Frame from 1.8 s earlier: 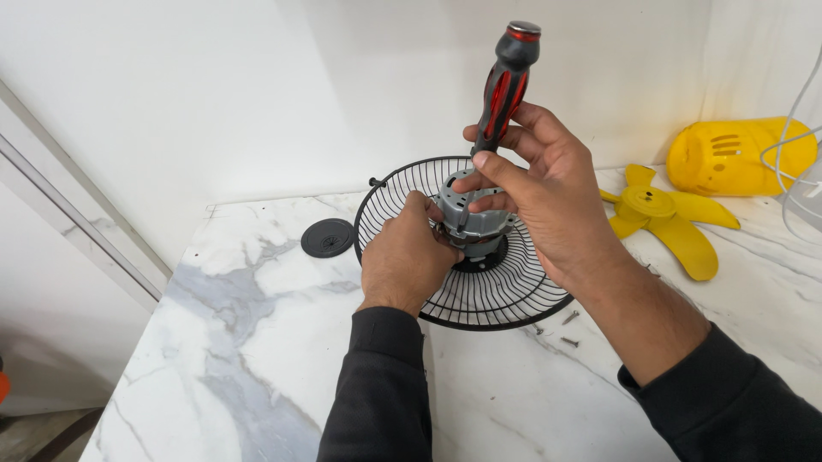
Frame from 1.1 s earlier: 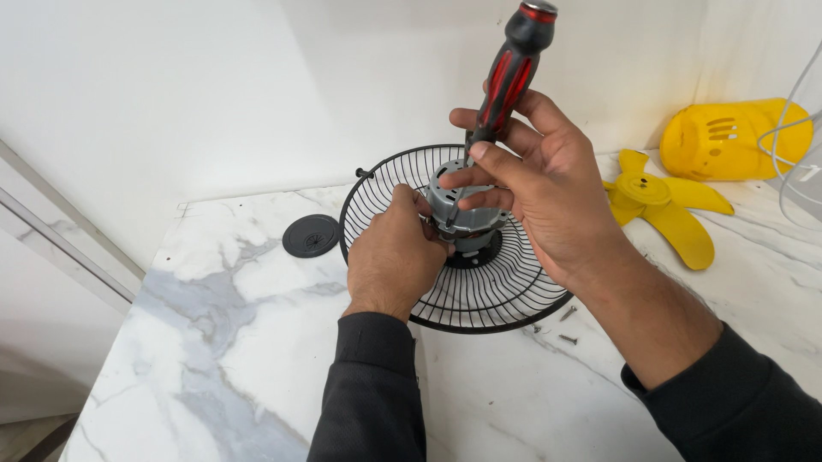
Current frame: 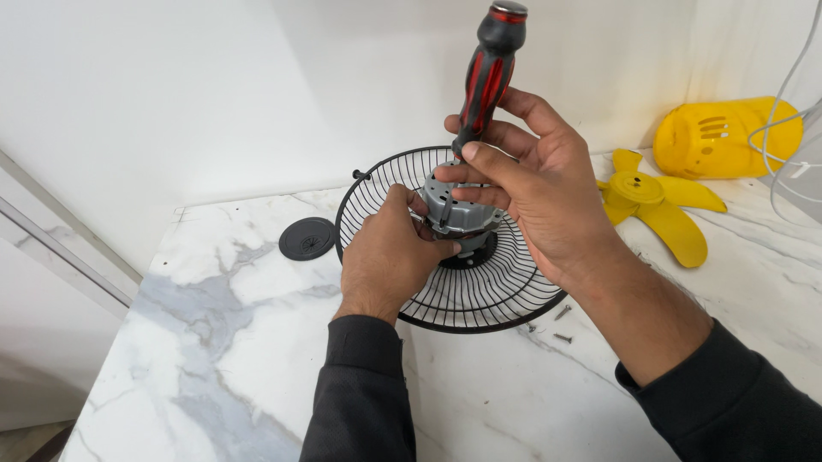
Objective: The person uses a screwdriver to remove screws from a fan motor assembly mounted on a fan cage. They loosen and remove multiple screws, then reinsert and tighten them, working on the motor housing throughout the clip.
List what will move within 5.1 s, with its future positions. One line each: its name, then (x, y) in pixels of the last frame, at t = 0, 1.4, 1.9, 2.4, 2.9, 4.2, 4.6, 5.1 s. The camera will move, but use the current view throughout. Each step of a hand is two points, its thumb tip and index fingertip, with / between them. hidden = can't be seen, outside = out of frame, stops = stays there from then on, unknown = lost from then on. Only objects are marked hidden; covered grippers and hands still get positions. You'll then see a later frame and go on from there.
left hand: (457, 255)/(422, 220) (457, 234)/(428, 232) (457, 232)/(427, 231) (462, 240)/(427, 233) (462, 238)/(429, 232) (459, 248)/(427, 234) (443, 256)/(431, 231) (451, 247)/(431, 233)

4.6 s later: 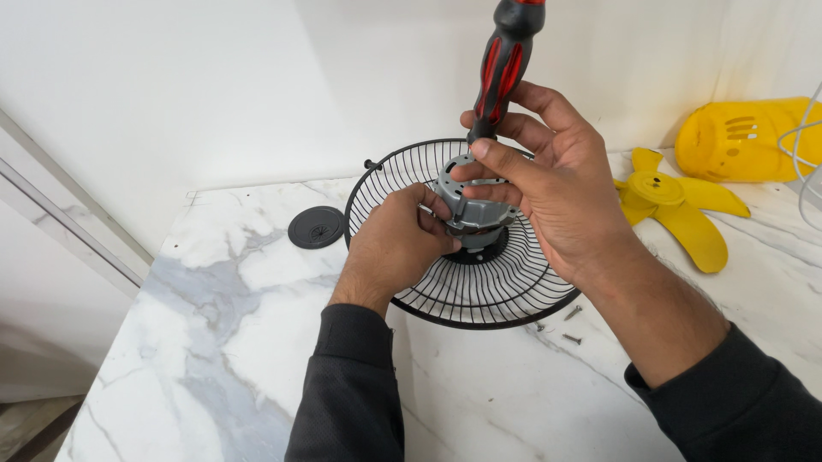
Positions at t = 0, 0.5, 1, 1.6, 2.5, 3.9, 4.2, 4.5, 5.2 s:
red and black screwdriver: (489, 113) (490, 113) (496, 111) (486, 109) (426, 108) (424, 111) (424, 110) (413, 114) (425, 112)
left hand: (454, 250)/(443, 225) (462, 242)/(442, 227) (457, 238)/(431, 219) (494, 151)/(466, 130) (436, 119)/(425, 112) (426, 128)/(403, 87) (447, 136)/(417, 102) (446, 133)/(415, 111) (434, 132)/(411, 95)
right hand: (484, 144)/(490, 92) (485, 146)/(490, 97) (483, 142)/(493, 102) (504, 133)/(494, 135) (508, 163)/(505, 172) (509, 164)/(502, 174) stops

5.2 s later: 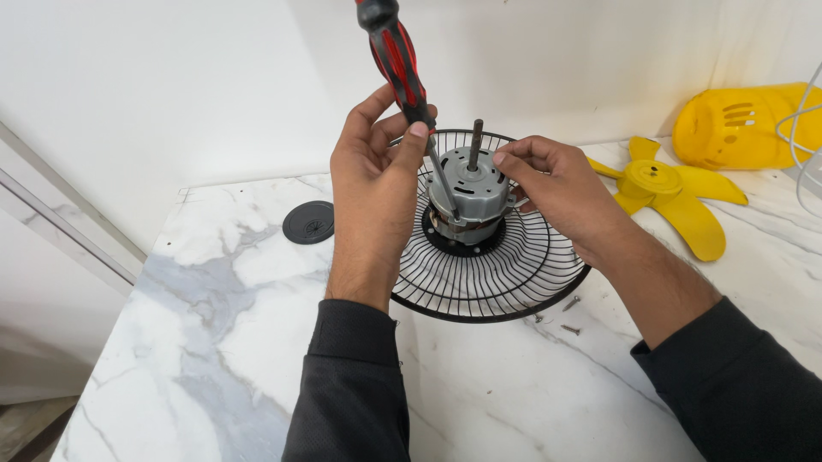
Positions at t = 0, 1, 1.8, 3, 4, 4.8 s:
red and black screwdriver: (412, 103) (415, 100) (406, 110) (429, 93) (434, 106) (426, 108)
left hand: (422, 123)/(399, 85) (439, 127)/(415, 107) (432, 127)/(405, 101) (437, 117)/(420, 99) (451, 132)/(426, 114) (424, 123)/(427, 107)

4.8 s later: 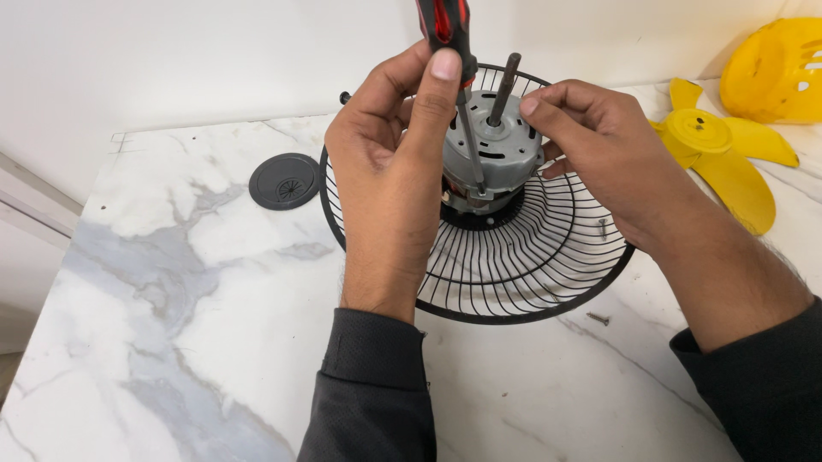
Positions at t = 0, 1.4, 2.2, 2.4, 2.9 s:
red and black screwdriver: (450, 45) (476, 55) (493, 45) (532, 48) outside
left hand: (450, 64)/(448, 45) (472, 61)/(473, 66) (480, 30)/(488, 44) (520, 56)/(491, 49) (539, 192)/(436, 106)
right hand: (527, 104)/(515, 120) (526, 106)/(514, 127) (533, 86)/(503, 67) (532, 89)/(505, 74) outside/(595, 47)

